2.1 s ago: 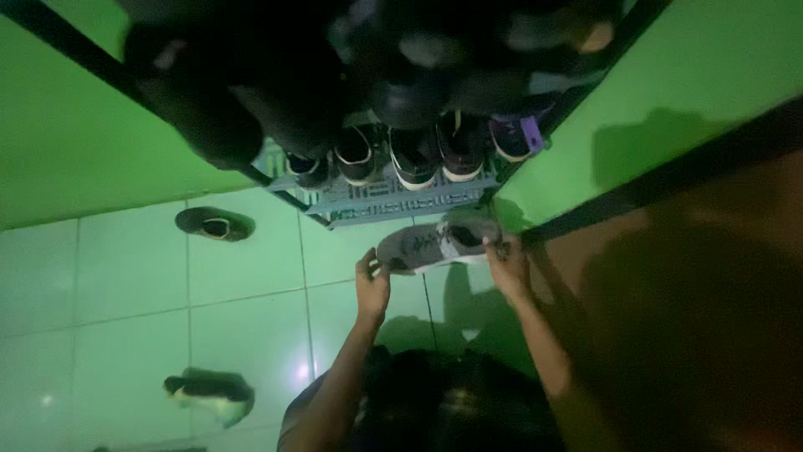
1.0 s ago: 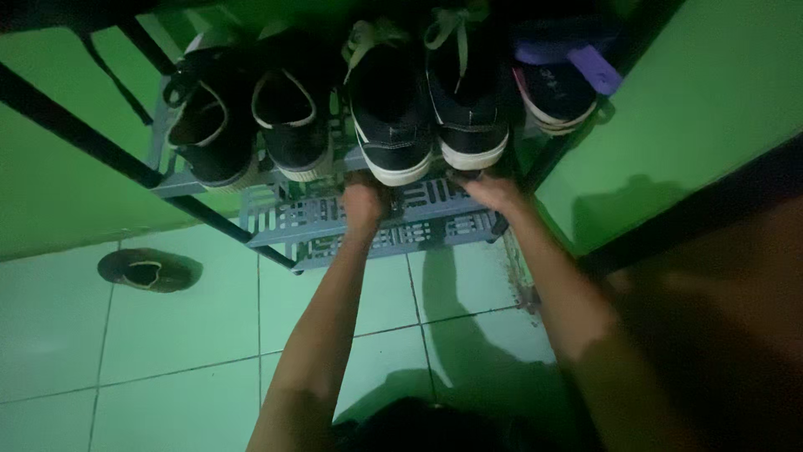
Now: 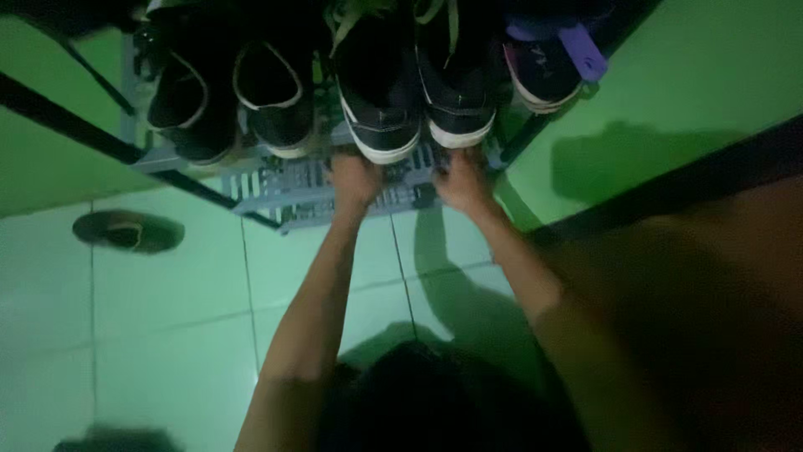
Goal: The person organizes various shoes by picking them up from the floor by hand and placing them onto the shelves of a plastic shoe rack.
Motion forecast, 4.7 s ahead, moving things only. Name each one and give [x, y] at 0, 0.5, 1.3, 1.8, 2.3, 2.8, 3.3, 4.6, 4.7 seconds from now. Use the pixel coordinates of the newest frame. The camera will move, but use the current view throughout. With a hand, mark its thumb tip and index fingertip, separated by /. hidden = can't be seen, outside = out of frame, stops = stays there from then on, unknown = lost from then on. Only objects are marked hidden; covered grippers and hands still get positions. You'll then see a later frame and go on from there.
left hand: [380, 162]/[363, 151] [341, 422]/[307, 390] unknown
right hand: [435, 174]/[451, 138] [403, 391]/[419, 347] unknown

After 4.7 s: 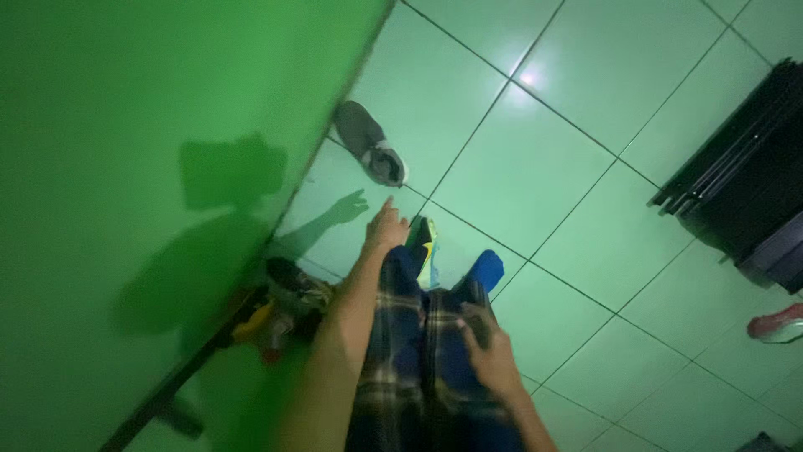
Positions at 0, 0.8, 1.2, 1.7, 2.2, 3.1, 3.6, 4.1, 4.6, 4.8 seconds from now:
grey knit sneaker with white sole: [370, 144] [381, 187] [488, 195] [507, 127] [505, 79] [549, 67] [558, 76] [560, 83] [588, 90] [577, 97]
left hand: [404, 219]/[395, 213] [394, 245]/[393, 240] outside/[473, 406] unknown
right hand: [461, 323]/[467, 309] [457, 365]/[468, 346] [515, 357]/[530, 318] outside/[505, 386] outside/[495, 451] outside outside outside/[780, 402] outside/[676, 451] unknown

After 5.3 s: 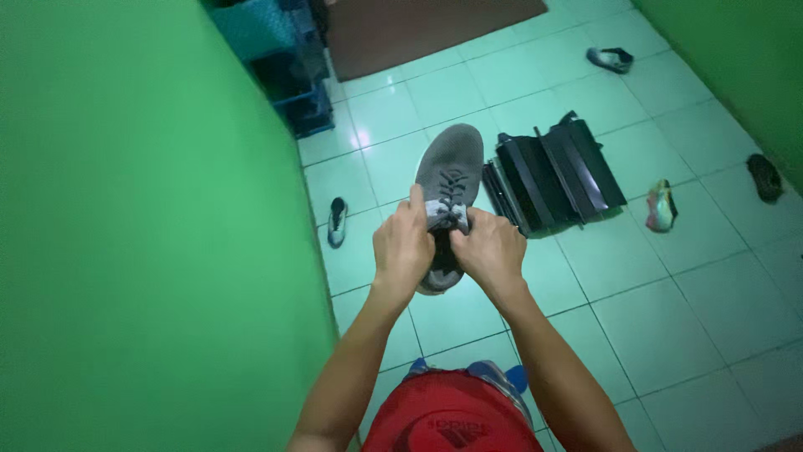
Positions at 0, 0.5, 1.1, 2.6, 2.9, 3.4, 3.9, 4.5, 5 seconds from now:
grey knit sneaker with white sole: [447, 201] [516, 230] [618, 247] outside outside outside outside outside outside
left hand: [418, 230]/[415, 198] [492, 252]/[487, 229] [582, 277]/[583, 238] outside outside outside outside outside outside
right hand: [457, 232]/[463, 227] [525, 255]/[528, 251] [619, 281]/[627, 283] outside outside outside outside outside outside

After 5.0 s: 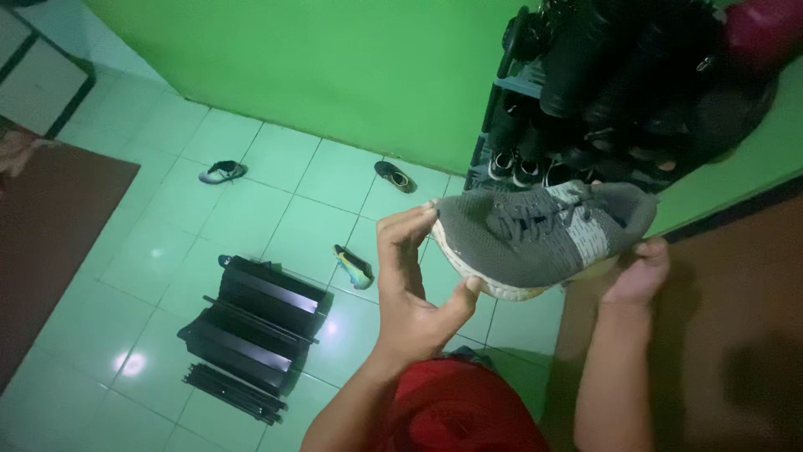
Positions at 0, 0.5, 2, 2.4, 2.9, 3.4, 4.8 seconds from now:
grey knit sneaker with white sole: [542, 235] [511, 228] [592, 212] [593, 139] [608, 112] [652, 130] [540, 240]
left hand: [472, 279]/[432, 213] [430, 223]/[401, 182] [507, 210]/[486, 164] [539, 181]/[537, 137] [571, 171]/[566, 119] [646, 173]/[623, 146] [512, 226]/[507, 217]
right hand: [635, 245]/[619, 193] [605, 244]/[584, 216] [634, 272]/[706, 200] [550, 200]/[638, 169] [559, 190]/[633, 167] [633, 187]/[695, 158] [548, 267]/[561, 256]

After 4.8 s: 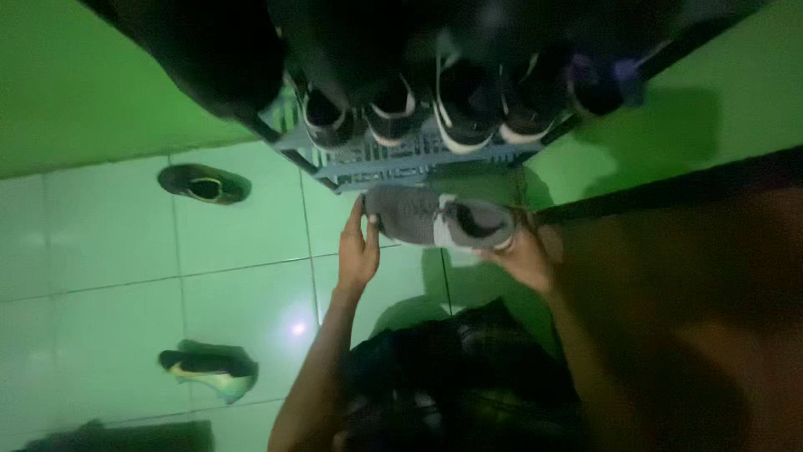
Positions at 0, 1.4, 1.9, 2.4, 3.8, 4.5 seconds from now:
grey knit sneaker with white sole: [438, 218] [472, 143] [492, 139] [471, 158] hidden hidden
left hand: [373, 216]/[360, 197] [434, 154]/[405, 132] [446, 143]/[427, 132] [417, 214]/[390, 187] outside outside
right hand: [476, 255]/[490, 216] [495, 161]/[532, 135] [485, 171]/[522, 139] [445, 212]/[470, 175] outside outside

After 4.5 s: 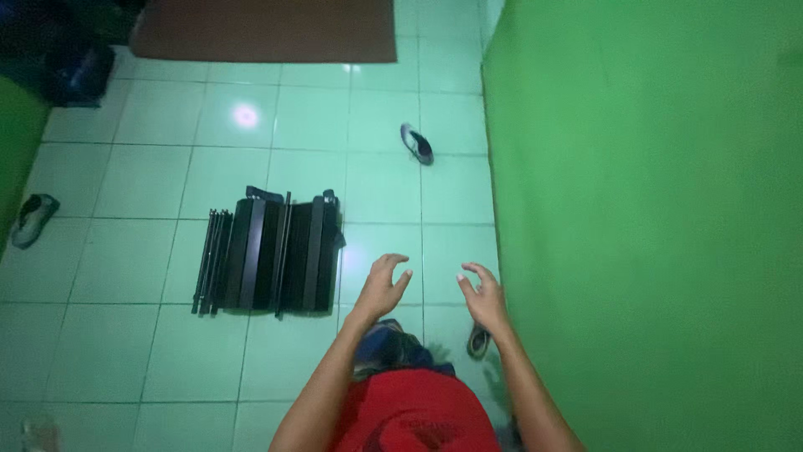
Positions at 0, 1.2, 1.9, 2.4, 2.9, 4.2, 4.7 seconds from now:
white and purple soccer shoe with black laces: [417, 144] [417, 144] [417, 144] [427, 149] [363, 61] [342, 39] [336, 42]
left hand: [409, 271]/[404, 257] [354, 87]/[352, 85] [397, 128]/[398, 126] [398, 140]/[400, 137] [353, 69]/[345, 52] [351, 51]/[336, 54] [347, 42]/[344, 44]
right hand: [460, 278]/[466, 267] [414, 107]/[416, 107] [415, 169]/[419, 168] [424, 175]/[427, 177] [377, 86]/[378, 87] [365, 67]/[368, 79] [360, 73]/[362, 84]

